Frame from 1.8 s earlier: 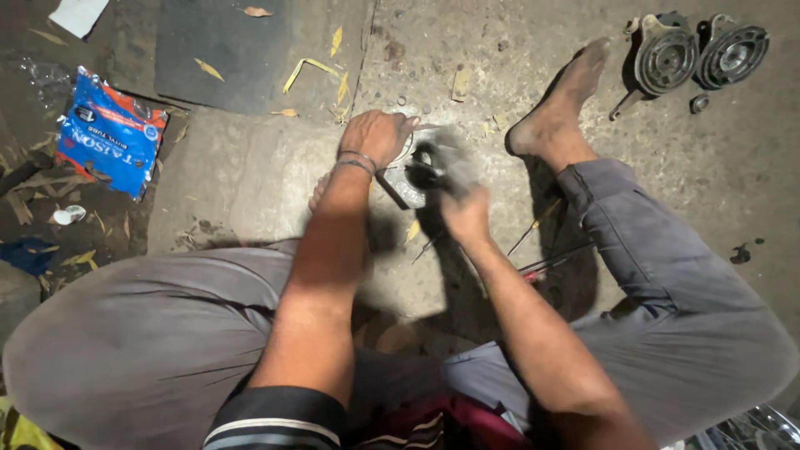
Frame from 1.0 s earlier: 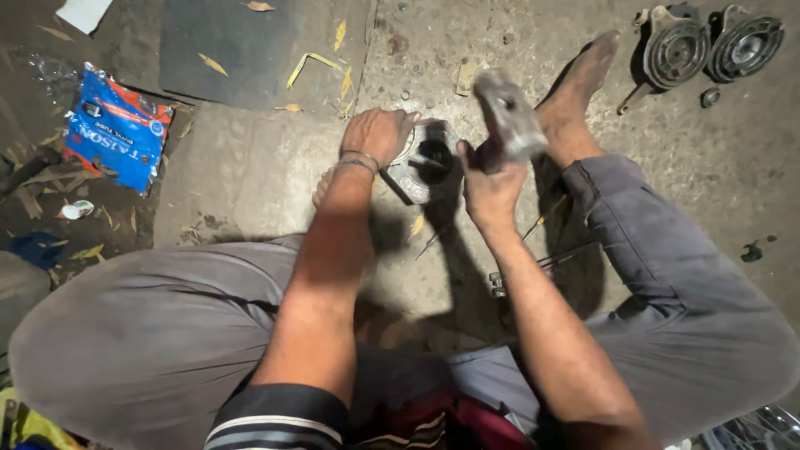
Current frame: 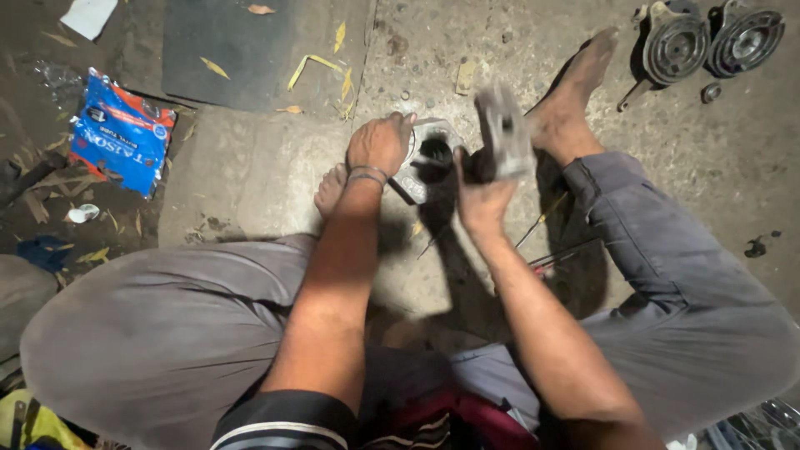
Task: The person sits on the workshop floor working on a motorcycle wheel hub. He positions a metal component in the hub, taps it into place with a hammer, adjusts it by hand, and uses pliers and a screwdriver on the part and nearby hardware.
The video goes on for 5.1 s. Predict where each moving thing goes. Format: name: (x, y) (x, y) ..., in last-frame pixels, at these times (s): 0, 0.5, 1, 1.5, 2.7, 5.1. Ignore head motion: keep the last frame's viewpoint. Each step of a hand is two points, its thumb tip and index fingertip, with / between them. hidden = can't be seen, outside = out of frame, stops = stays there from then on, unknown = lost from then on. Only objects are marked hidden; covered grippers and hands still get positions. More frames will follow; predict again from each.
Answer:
steel hammer: (500, 143) (452, 179) (450, 191) stops
curved metal brake shoe: (408, 145) (392, 136) (452, 138) (474, 139) (417, 97) hidden
left hand: (412, 116)/(400, 127) (402, 90)/(399, 115) (478, 73)/(462, 79) (461, 96)/(455, 104) (446, 84)/(399, 72) outside
right hand: (451, 154)/(465, 165) (422, 189)/(433, 204) (487, 103)/(483, 87) (475, 126)/(478, 99) (429, 103)/(427, 114) (330, 152)/(344, 145)

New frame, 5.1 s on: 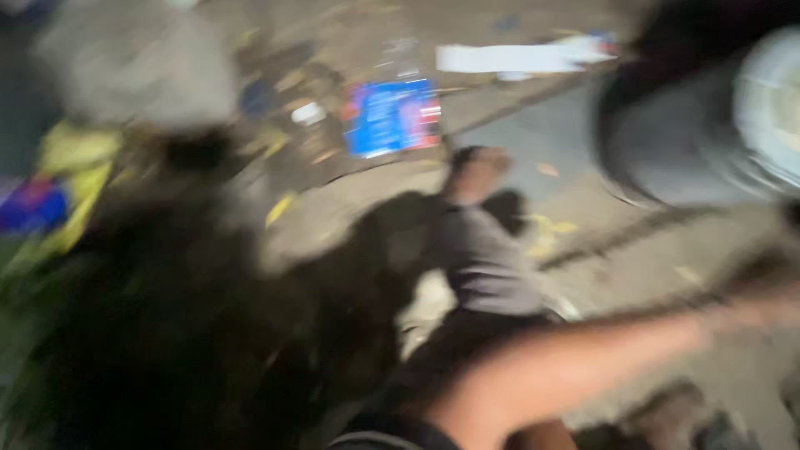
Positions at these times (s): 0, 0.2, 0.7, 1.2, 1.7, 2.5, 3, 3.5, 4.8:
curved metal brake shoe: hidden outside (787, 332) (788, 355) (742, 317) (746, 317) (757, 322) (768, 306) (716, 295)
yellow-handled pliers: hidden hidden (793, 407) outside outside (739, 418) (743, 418) (716, 400) (740, 428)
left hand: outside outside outside outside (777, 281)/(758, 293) (783, 274)/(776, 293) outside/(794, 279) (799, 322)/outside (754, 302)/(752, 262)
right hand: (491, 287)/(496, 290) (513, 301)/(515, 306) (771, 441)/(786, 421) outside outside (708, 438)/(716, 424) (716, 442)/(743, 425) (695, 431)/(708, 417) outside

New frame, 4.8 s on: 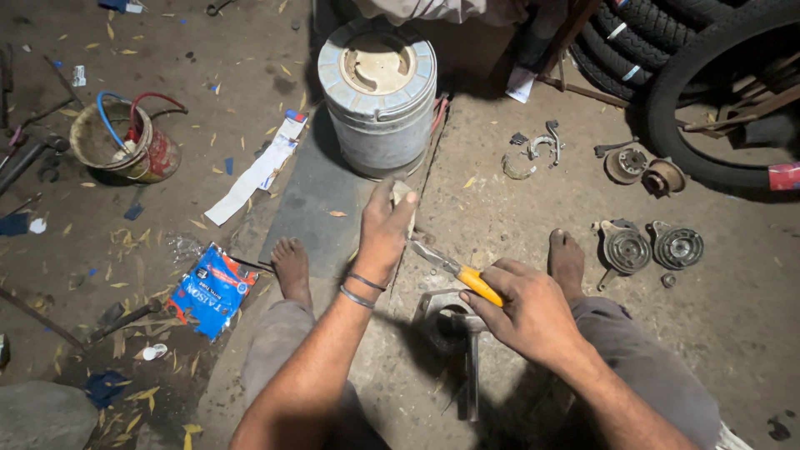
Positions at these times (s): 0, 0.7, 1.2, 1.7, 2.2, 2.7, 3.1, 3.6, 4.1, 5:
curved metal brake shoe: (405, 206) (398, 202) (402, 215) (415, 217) (421, 223) (417, 234) (413, 236) (412, 234) (413, 223) (425, 221)
yellow-handled pliers: (460, 271) (471, 268) (486, 248) (466, 260) (466, 264) (469, 265) (468, 264) (456, 260) (466, 250) (486, 245)
left hand: (415, 193)/(402, 171) (411, 198)/(416, 183) (373, 186)/(421, 199) (398, 210)/(423, 187) (438, 228)/(436, 194) (412, 214)/(431, 212) (399, 199)/(420, 219) (397, 229)/(416, 216) (406, 232)/(411, 212) (423, 234)/(425, 204)
right hand: (468, 302)/(479, 288) (476, 297)/(488, 285) (484, 282)/(493, 269) (470, 296)/(468, 280) (468, 297)/(483, 294) (473, 300)/(478, 289) (473, 301)/(470, 292) (461, 292)/(459, 297) (464, 285)/(466, 286) (490, 287)/(492, 253)

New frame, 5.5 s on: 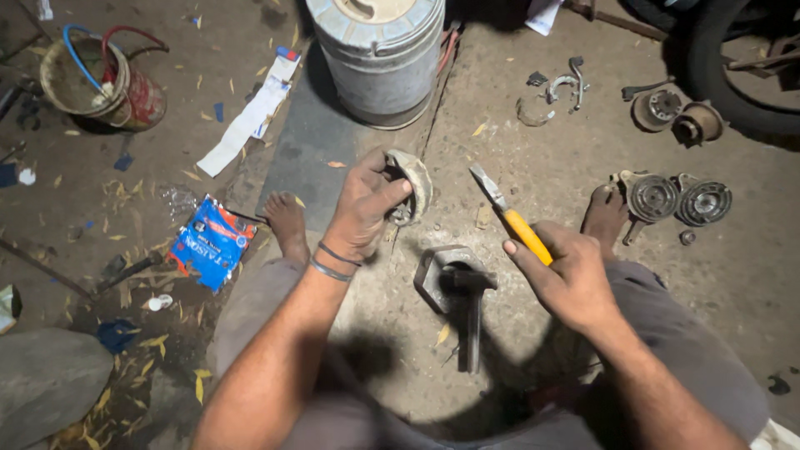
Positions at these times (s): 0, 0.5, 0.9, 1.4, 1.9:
curved metal brake shoe: (414, 185) (406, 198) (416, 196) (399, 197) (403, 195)
yellow-handled pliers: (509, 215) (541, 238) (539, 219) (465, 215) (465, 215)
left hand: (409, 186)/(412, 169) (400, 190)/(399, 186) (418, 188)/(412, 175) (398, 189)/(395, 174) (402, 186)/(405, 173)
right hand: (509, 249)/(532, 255) (542, 259)/(534, 263) (538, 237)/(550, 228) (496, 261)/(509, 246) (525, 259)/(537, 253)

